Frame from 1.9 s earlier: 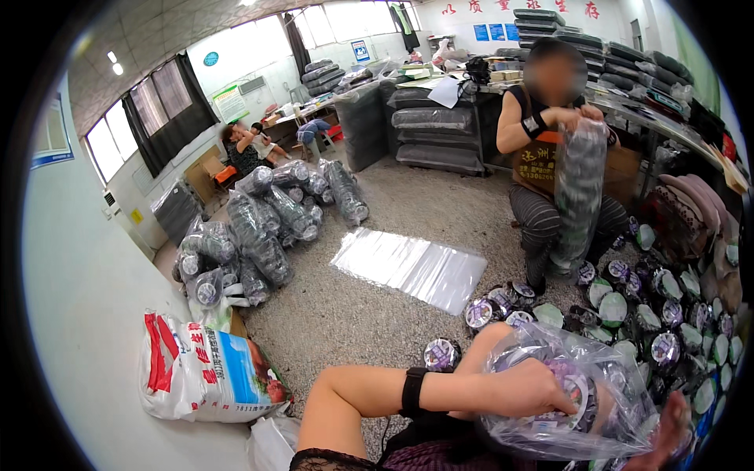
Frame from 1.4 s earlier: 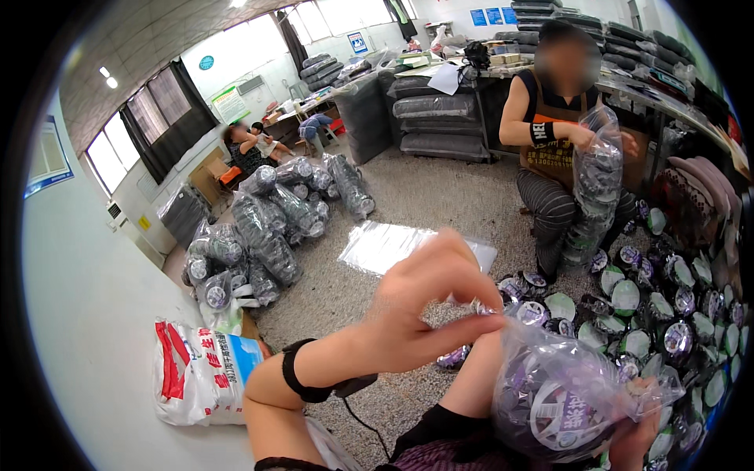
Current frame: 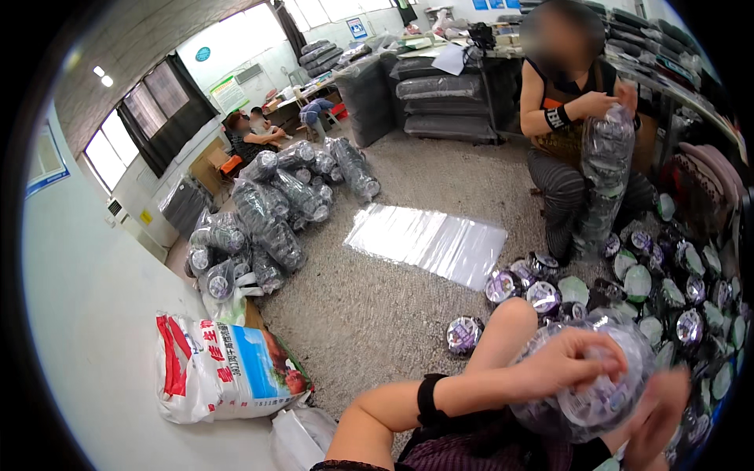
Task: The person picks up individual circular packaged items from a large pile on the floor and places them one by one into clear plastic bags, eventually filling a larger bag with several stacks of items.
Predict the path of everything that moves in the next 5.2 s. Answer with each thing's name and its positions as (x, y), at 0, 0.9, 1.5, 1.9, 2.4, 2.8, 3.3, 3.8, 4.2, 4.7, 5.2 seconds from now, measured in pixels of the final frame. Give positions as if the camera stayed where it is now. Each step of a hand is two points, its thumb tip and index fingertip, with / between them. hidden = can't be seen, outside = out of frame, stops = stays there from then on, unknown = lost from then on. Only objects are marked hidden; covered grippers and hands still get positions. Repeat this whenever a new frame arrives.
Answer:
clear plastic bag full of seaweed packs: (583, 379) (615, 375) (669, 373) (658, 359) (635, 370) (682, 381) (646, 369) (241, 192) stops
left hand: (617, 378)/(621, 380) (610, 377)/(608, 367) (643, 354)/(652, 332) (636, 352)/(642, 303) (601, 366)/(600, 359) (568, 290)/(569, 277) (564, 307)/(580, 306) (348, 376)/(342, 370) (416, 399)/(409, 386) (517, 325)/(516, 324) (471, 272)/(470, 273)
right hand: (647, 389)/(650, 366) (633, 385)/(649, 381) (668, 347)/(672, 334) (645, 374)/(656, 362) (643, 346)/(652, 333) (694, 403)/(710, 375) unknown

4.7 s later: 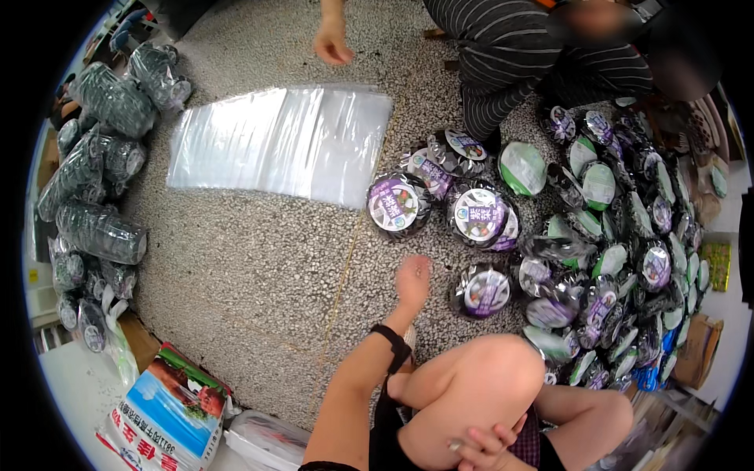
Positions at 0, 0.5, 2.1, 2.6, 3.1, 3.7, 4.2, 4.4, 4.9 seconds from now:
clear plastic bag: hidden (285, 141) outside (626, 353) (649, 349) (644, 371) (650, 406) (657, 430) (639, 421)
stack of round seaweed packs: hidden hidden hidden (603, 402) (604, 397) (588, 427) (584, 440) (660, 451) (626, 432)
left hand: (421, 264)/(419, 260) (322, 183)/(321, 185) (623, 433)/(621, 425) (654, 371)/(639, 349) (643, 385)/(639, 384) (638, 398)/(632, 398) (649, 414)/(643, 414) (664, 420)/(657, 427) (633, 454)/(642, 446)
right hand: (456, 454)/(453, 442) (487, 428)/(485, 416) outside (619, 423)/(602, 425) (595, 408)/(595, 403) (581, 433)/(574, 431) (576, 446)/(570, 439) (643, 467)/(645, 455) (619, 435)/(620, 414)

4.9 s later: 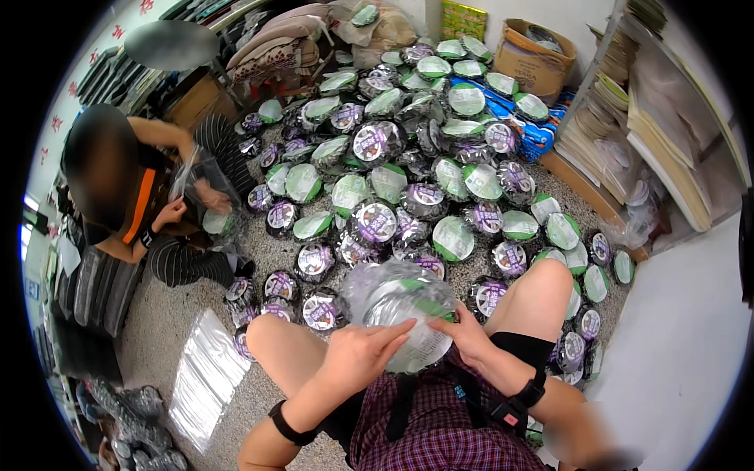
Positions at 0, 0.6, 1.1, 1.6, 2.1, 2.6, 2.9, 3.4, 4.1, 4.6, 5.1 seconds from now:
clear plastic bag: (395, 309) (464, 321) (454, 328) (392, 272) (394, 266) (387, 280) (409, 264) (468, 320) (418, 281) (429, 275) (431, 299)
stack of round seaweed packs: (406, 324) (412, 273) hidden hidden hidden hidden hidden hidden hidden hidden hidden
stack of round seaweed packs: (482, 181) (482, 181) (482, 181) (495, 176) (455, 189) (484, 215) (417, 276) (435, 316) hidden hidden hidden
stack of round seaweed packs: hidden hidden hidden hidden hidden hidden (506, 196) (506, 196) (512, 210) (560, 235) (577, 215)
left hand: (403, 341)/(413, 321) (544, 434)/(572, 418) (430, 318)/(442, 299) (331, 278)/(333, 279) (337, 266)/(337, 269) (338, 276)/(347, 279) (354, 242)/(370, 238) (518, 347)/(514, 365) (414, 315)/(417, 312) (427, 304)/(429, 303) (378, 270)/(397, 278)
right hand: (421, 325)/(423, 304) (424, 273)/(413, 264) (488, 377)/(470, 367) (498, 179)/(493, 188) (469, 189)/(464, 195) (512, 227)/(495, 230) (451, 302)/(451, 266) (464, 319)/(453, 315) (510, 216)/(528, 227) (566, 244)/(569, 244) (594, 238)/(582, 233)

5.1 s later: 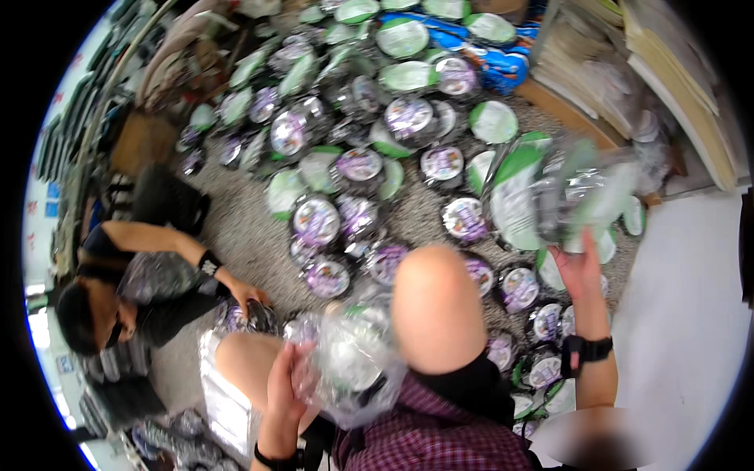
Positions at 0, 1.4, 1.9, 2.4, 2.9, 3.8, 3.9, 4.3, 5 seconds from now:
clear plastic bag: (353, 359) (435, 389) (358, 360) (384, 360) (386, 359) outside outside (444, 432) (349, 386)
stack of round seaweed packs: (560, 194) (406, 367) hidden hidden hidden hidden hidden hidden hidden
stack of round seaweed packs: hidden hidden (523, 392) (588, 372) (575, 389) outside (371, 454) (413, 456) hidden
left hand: (286, 345)/(310, 347) (408, 389)/(417, 370) (341, 360)/(341, 345) (377, 353)/(375, 344) (377, 356)/(377, 344) outside outside (297, 432)/(285, 403) (311, 397)/(305, 368)
right hand: (585, 230)/(569, 216) (452, 390)/(453, 366) (523, 394)/(530, 386) (590, 386)/(577, 387) (575, 402)/(571, 394) outside/(406, 447) (406, 457)/(398, 421) outside (534, 416)/(538, 405)

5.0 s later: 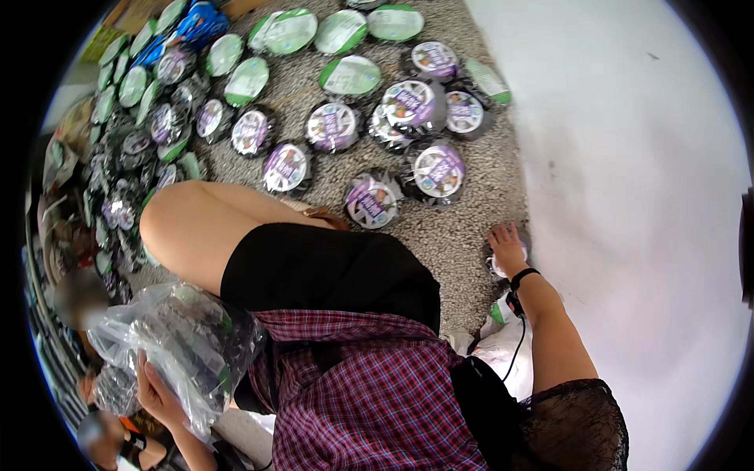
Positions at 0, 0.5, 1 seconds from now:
stack of round seaweed packs: (507, 253) (509, 305) (512, 104)
left hand: (146, 364)/(140, 348) (148, 351)/(141, 329) (153, 353)/(146, 331)
right hand: (498, 250)/(492, 236) (508, 307)/(506, 273) (524, 113)/(523, 110)

